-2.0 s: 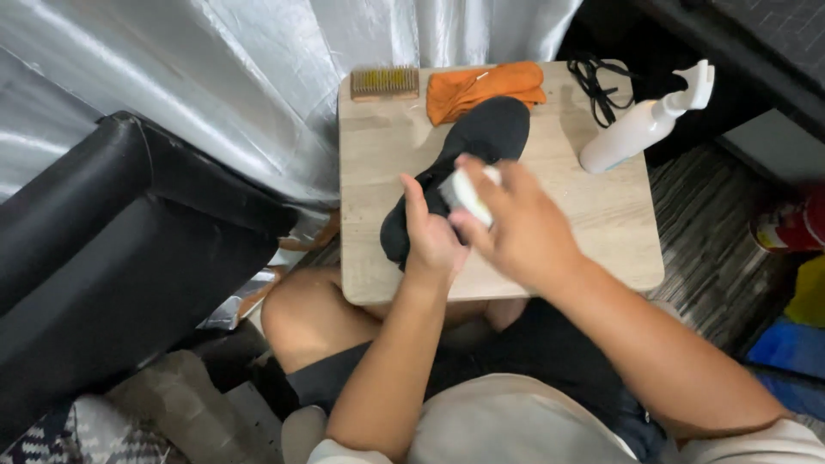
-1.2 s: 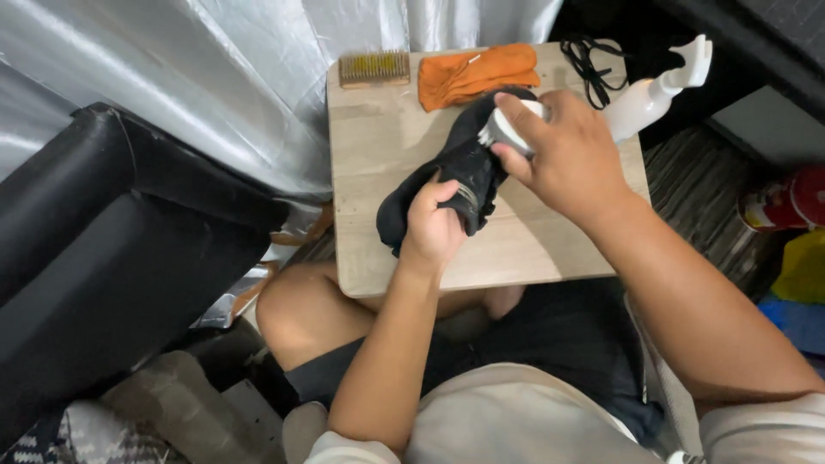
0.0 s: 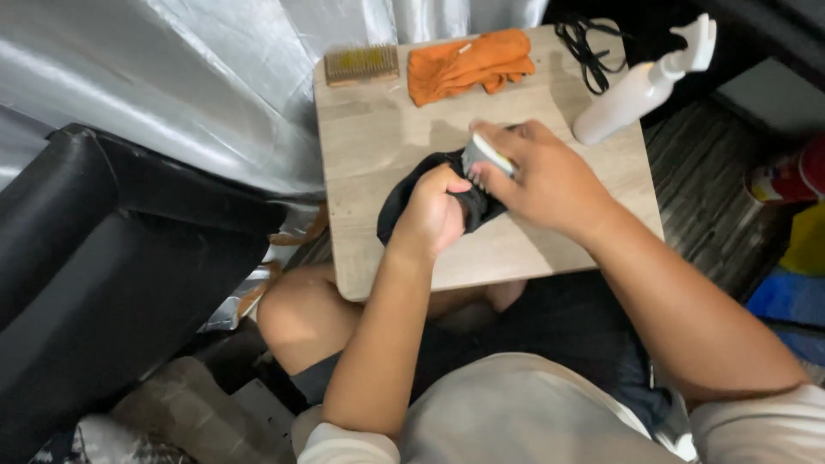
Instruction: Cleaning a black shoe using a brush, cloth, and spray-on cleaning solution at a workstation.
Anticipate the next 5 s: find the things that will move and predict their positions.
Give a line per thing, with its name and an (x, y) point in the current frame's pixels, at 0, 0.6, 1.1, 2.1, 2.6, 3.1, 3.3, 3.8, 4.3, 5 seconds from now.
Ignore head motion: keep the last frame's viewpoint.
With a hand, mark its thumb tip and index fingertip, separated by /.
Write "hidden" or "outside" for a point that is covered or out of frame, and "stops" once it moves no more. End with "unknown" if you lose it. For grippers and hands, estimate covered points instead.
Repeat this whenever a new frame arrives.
white scrub brush: (490, 157) (489, 162) (499, 158) (486, 147) (481, 149) (456, 162) (496, 142) (482, 152) (456, 169) (493, 153)
left hand: (482, 180)/(469, 163) (481, 179)/(479, 168) (456, 171)/(456, 167) (444, 196)/(447, 181) (456, 196)/(460, 165) (460, 202)/(464, 167) (458, 207)/(459, 166) stops
right hand: (479, 170)/(478, 131) (482, 175)/(475, 135) (486, 174)/(484, 130) (468, 168)/(469, 130) (469, 171)/(465, 133) (444, 182)/(440, 137) (481, 164)/(480, 119) (468, 180)/(464, 129) (441, 210)/(428, 159) (478, 190)/(468, 146)

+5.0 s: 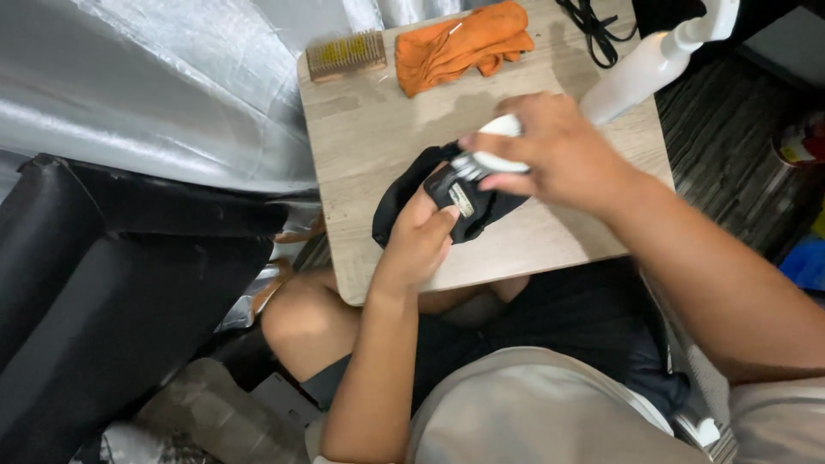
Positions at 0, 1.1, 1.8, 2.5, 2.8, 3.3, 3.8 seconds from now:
black shoe: (451, 186) (467, 177) (450, 187) (488, 140) (476, 112) (453, 136) (458, 153)
white scrub brush: (490, 148) (441, 189) (474, 160) (549, 187) (521, 136) (492, 151) (499, 131)
left hand: (460, 208)/(456, 159) (458, 204)/(460, 164) (460, 202)/(457, 156) (443, 177)/(460, 141) (412, 174)/(459, 117) (428, 131)/(461, 110) (453, 127)/(468, 124)
right hand: (475, 189)/(461, 143) (434, 230)/(410, 185) (461, 200)/(450, 157) (533, 182)/(577, 101) (506, 136)/(559, 34) (477, 152)/(503, 96) (527, 171)/(483, 84)

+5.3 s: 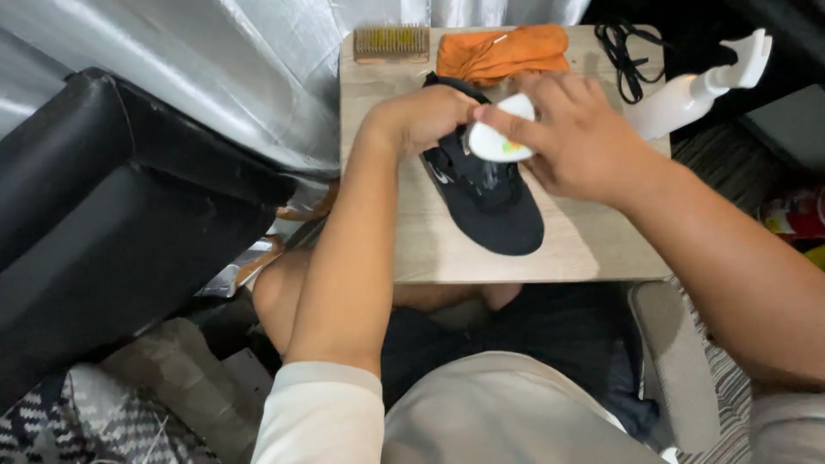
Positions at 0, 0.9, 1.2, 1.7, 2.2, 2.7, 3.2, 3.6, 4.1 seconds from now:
black shoe: (482, 175) (479, 167) (486, 173) (487, 164) (487, 163) (482, 150) (472, 144) (482, 138) (491, 132)
white scrub brush: (501, 131) (489, 194) (487, 156) (499, 185) (510, 193) (527, 137) (503, 78) (530, 129) (555, 138)
left hand: (491, 124)/(494, 134) (487, 117)/(467, 121) (490, 117)/(492, 124) (492, 65)/(490, 149) (496, 66)/(493, 149) (488, 122)/(493, 121) (478, 134)/(493, 120) (481, 128)/(482, 121) (485, 123)/(492, 115)
right hand: (522, 153)/(478, 116) (507, 213)/(466, 186) (512, 176)/(467, 144) (524, 198)/(473, 185) (520, 213)/(486, 182) (506, 168)/(544, 94) (485, 108)/(531, 41) (507, 153)/(554, 95) (527, 160)/(557, 99)

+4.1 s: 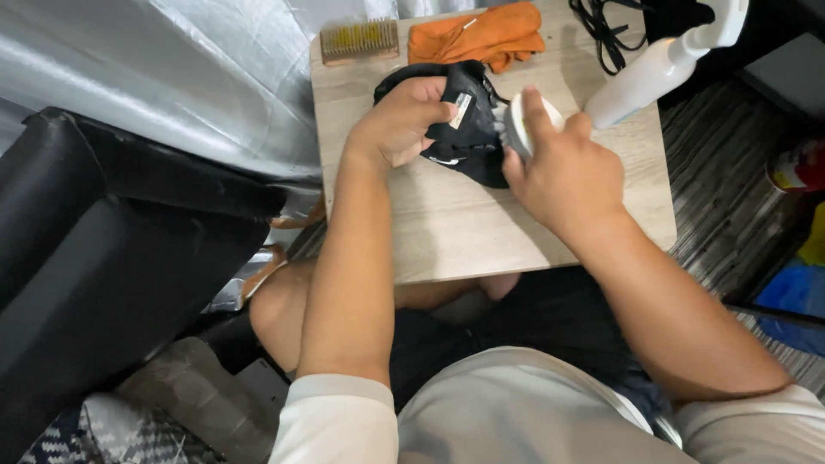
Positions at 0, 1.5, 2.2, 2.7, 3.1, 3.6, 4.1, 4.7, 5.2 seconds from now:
white scrub brush: (528, 126) (518, 121) (500, 121) (504, 119) (481, 68) (474, 87) (511, 127) (519, 138) (494, 96)
right hand: (503, 152)/(527, 86) (498, 156)/(512, 90) (485, 156)/(496, 87) (486, 152)/(495, 86) (464, 107)/(477, 31) (462, 125)/(471, 53) (494, 159)/(508, 92) (501, 168)/(513, 101) (475, 131)/(488, 62)

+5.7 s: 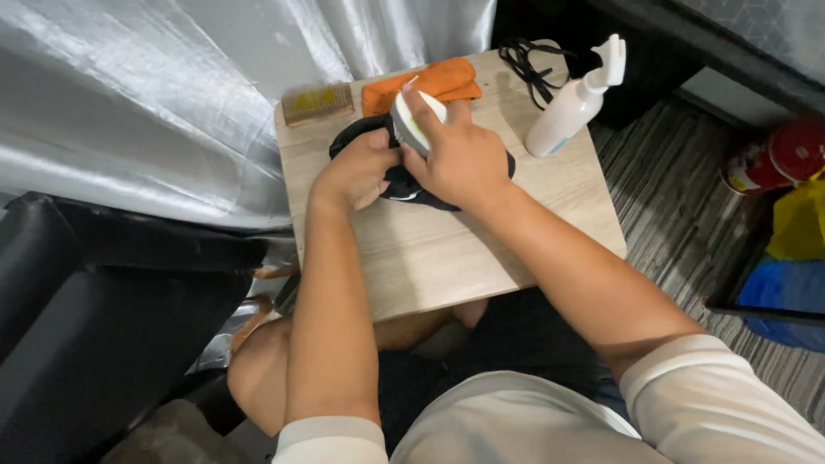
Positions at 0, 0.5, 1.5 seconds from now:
white scrub brush: (418, 121) (453, 156) (407, 161)
left hand: (420, 158)/(425, 150) (413, 161)/(427, 146) (395, 129)/(404, 137)
right hand: (406, 152)/(410, 91) (445, 189)/(445, 131) (403, 195)/(393, 144)

